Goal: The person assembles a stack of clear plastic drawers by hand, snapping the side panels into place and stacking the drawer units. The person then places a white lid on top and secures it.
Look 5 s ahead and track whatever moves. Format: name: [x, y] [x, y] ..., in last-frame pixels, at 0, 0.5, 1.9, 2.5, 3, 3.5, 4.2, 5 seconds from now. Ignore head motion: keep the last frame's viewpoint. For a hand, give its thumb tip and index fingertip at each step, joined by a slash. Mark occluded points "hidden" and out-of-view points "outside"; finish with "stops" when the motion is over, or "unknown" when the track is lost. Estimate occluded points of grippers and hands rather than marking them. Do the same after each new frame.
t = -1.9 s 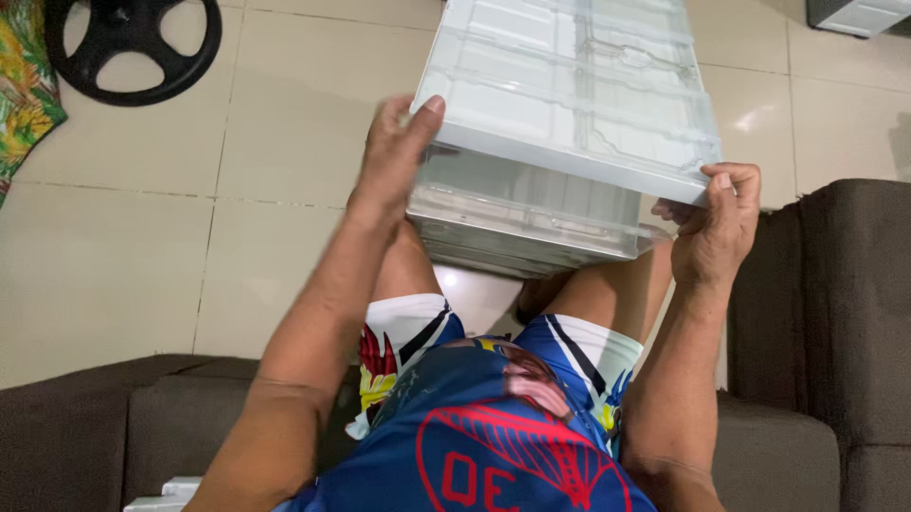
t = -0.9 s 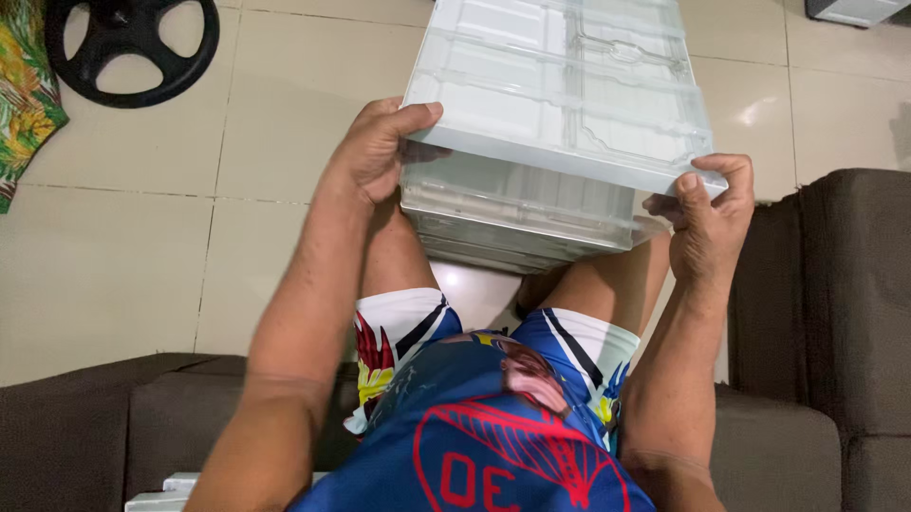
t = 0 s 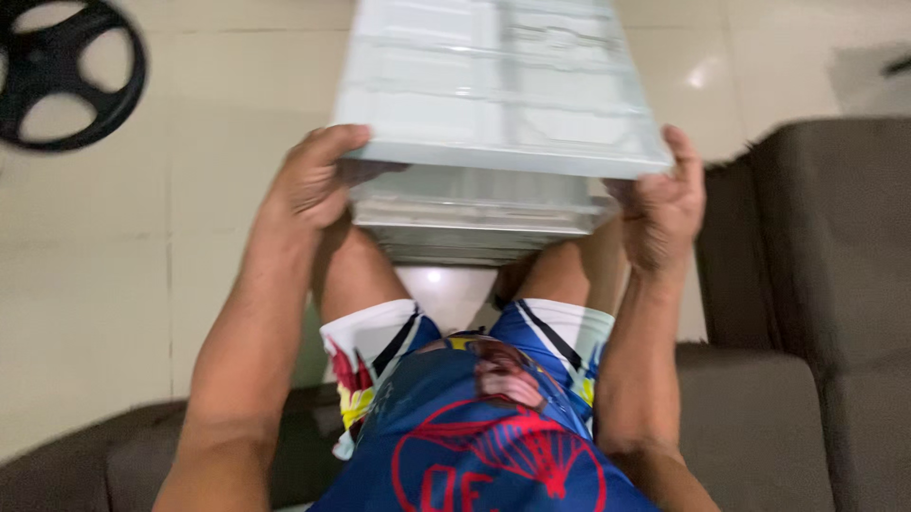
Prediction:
stack of clear plastic drawers with white frames: [491, 121] [500, 106] [473, 114] [457, 107] [460, 109] stops
left hand: [360, 129]/[387, 123] [359, 121]/[375, 113] [359, 138]/[390, 136] [355, 176]/[405, 134] [365, 186]/[417, 136] [372, 176]/[414, 132] [371, 167]/[404, 122] [377, 179]/[402, 137]
right hand: [651, 174]/[668, 132] [631, 173]/[662, 131] [426, 158]/[431, 145] [416, 164]/[411, 133] [417, 164]/[413, 135] [407, 165]/[414, 134] [407, 158]/[408, 130] [404, 174]/[403, 136]

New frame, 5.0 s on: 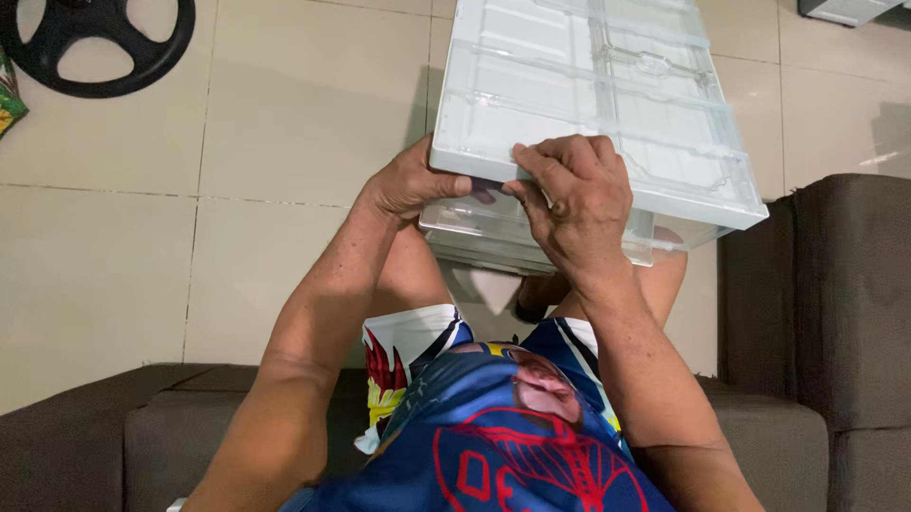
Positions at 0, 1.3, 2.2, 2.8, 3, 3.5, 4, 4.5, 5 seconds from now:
left hand: [471, 186]/[493, 145] [461, 191]/[508, 148] [477, 180]/[491, 135] [474, 179]/[498, 141] [471, 177]/[498, 141] [466, 179]/[496, 139] [465, 194]/[502, 140] [462, 200]/[508, 153] [453, 197]/[504, 149]

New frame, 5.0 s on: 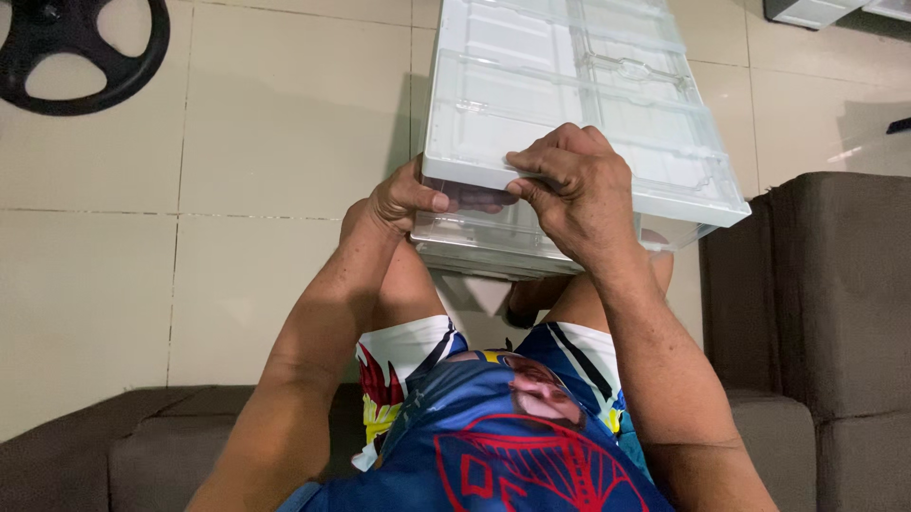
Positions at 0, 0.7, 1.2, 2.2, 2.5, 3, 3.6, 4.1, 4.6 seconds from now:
stack of clear plastic drawers with white frames: [564, 131] [570, 131] [577, 146] [592, 165] [606, 179] [618, 183] [625, 182] [623, 173] [618, 171]
left hand: [442, 204]/[491, 155] [451, 205]/[490, 152] [443, 159]/[467, 143] [458, 130]/[432, 117] [605, 223]/[620, 175] [665, 219]/[679, 196] [663, 217]/[676, 193] [674, 223]/[674, 194] [646, 225]/[659, 182]
right hand: [505, 186]/[509, 159] [511, 186]/[513, 161] [757, 215]/[751, 216] [702, 237]/[673, 236] [713, 241]/[669, 228] [691, 247]/[663, 210] [709, 251]/[668, 200] [686, 251]/[664, 203] [804, 223]/[702, 203]

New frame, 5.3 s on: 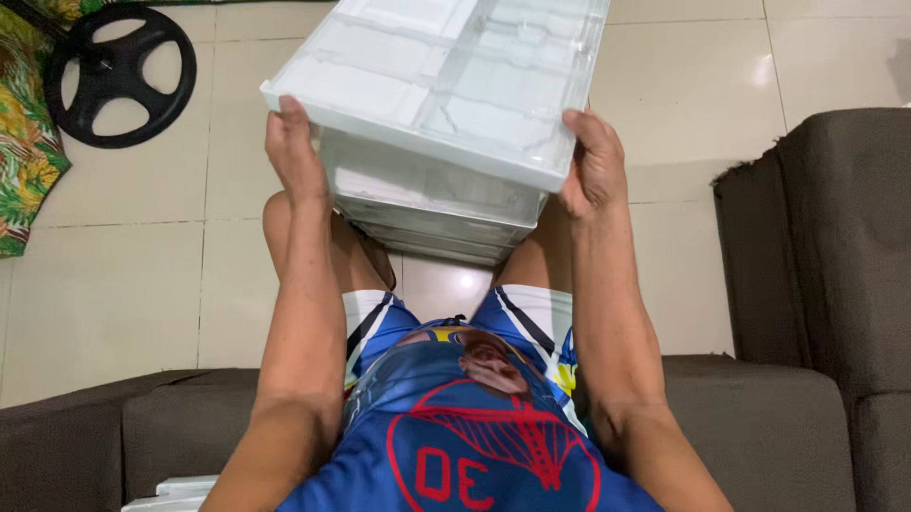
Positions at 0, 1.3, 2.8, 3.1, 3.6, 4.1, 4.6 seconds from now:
stack of clear plastic drawers with white frames: [441, 114] [441, 106] [436, 88] [440, 82] [446, 71] [421, 101] [424, 115]
left hand: [285, 99]/[307, 101] [250, 138]/[292, 100] [244, 84]/[275, 81] [235, 35]/[281, 43] [368, 142]/[326, 117] [289, 62]/[289, 30] [296, 71]/[299, 58]
right hand: [569, 112]/[553, 92] [560, 101]/[543, 106] [592, 6]/[594, 8] [619, 46]/[622, 46] [618, 44]/[618, 49] [561, 166]/[580, 182] [554, 153]/[564, 128]

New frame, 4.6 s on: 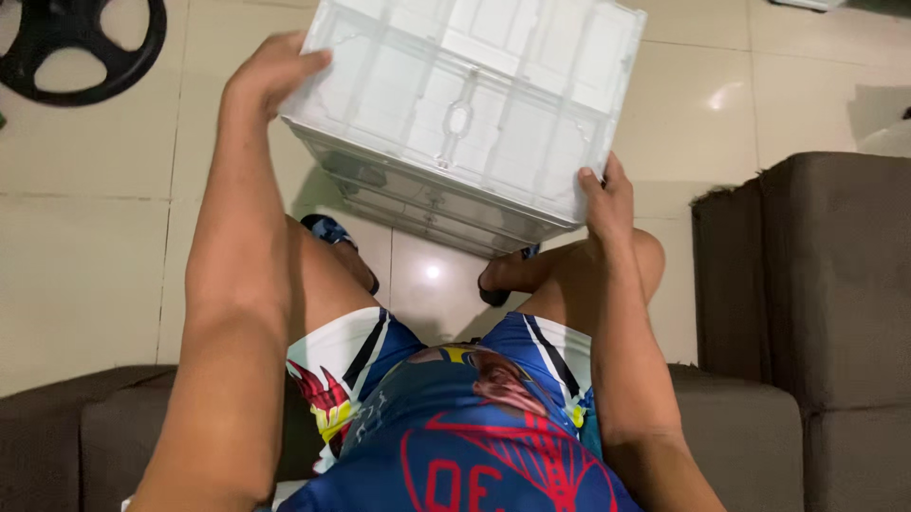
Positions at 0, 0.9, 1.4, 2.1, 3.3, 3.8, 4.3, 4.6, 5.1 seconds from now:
stack of clear plastic drawers with white frames: [458, 117] [478, 121] [491, 119] [494, 118] [497, 106] [505, 97] [528, 86] [522, 87] [518, 85]
left hand: [326, 54]/[328, 40] [314, 45]/[308, 18] [340, 102]/[314, 71] [469, 179]/[453, 145] [567, 222]/[555, 156] [580, 178]/[568, 199] [602, 186]/[605, 177] [603, 185]/[611, 175] [614, 184]/[623, 168]
right hand: [586, 169]/[597, 144] [637, 142]/[628, 120] [687, 116]/[666, 72] [688, 103]/[673, 66] [684, 125]/[677, 84] [690, 128]/[683, 87] [696, 132]/[693, 81] [687, 129]/[691, 85] [672, 133]/[679, 86]

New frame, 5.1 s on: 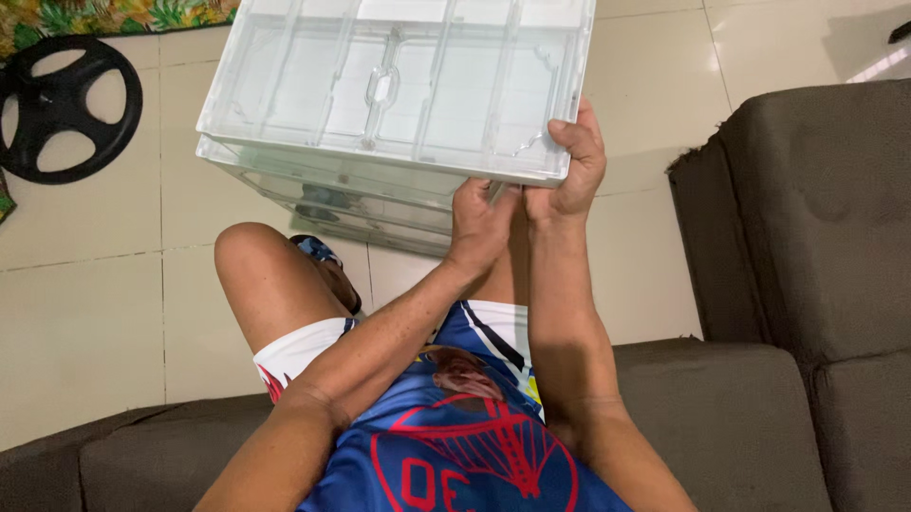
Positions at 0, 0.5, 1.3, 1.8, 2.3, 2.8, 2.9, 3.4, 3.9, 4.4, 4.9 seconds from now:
stack of clear plastic drawers with white frames: [394, 107] [397, 80] [424, 54] [412, 61] [407, 75] [376, 83] [370, 83] [375, 101] [381, 122] stops
left hand: [516, 188]/[524, 169] [511, 158]/[504, 192] [508, 145]/[498, 190] [455, 176]/[454, 214] [358, 188]/[368, 186] [232, 145]/[260, 128] [220, 136]/[249, 116] [216, 124]/[246, 112] [222, 110]/[252, 98] [233, 154]/[263, 129] [259, 161]/[226, 100]
right hand: [557, 127]/[560, 78] [595, 95]/[562, 64] outside outside outside [530, 76]/[529, 54] [522, 86]/[524, 65] [538, 119]/[552, 88] [539, 96]/[555, 75] [542, 83]/[560, 59] [543, 90]/[556, 48]

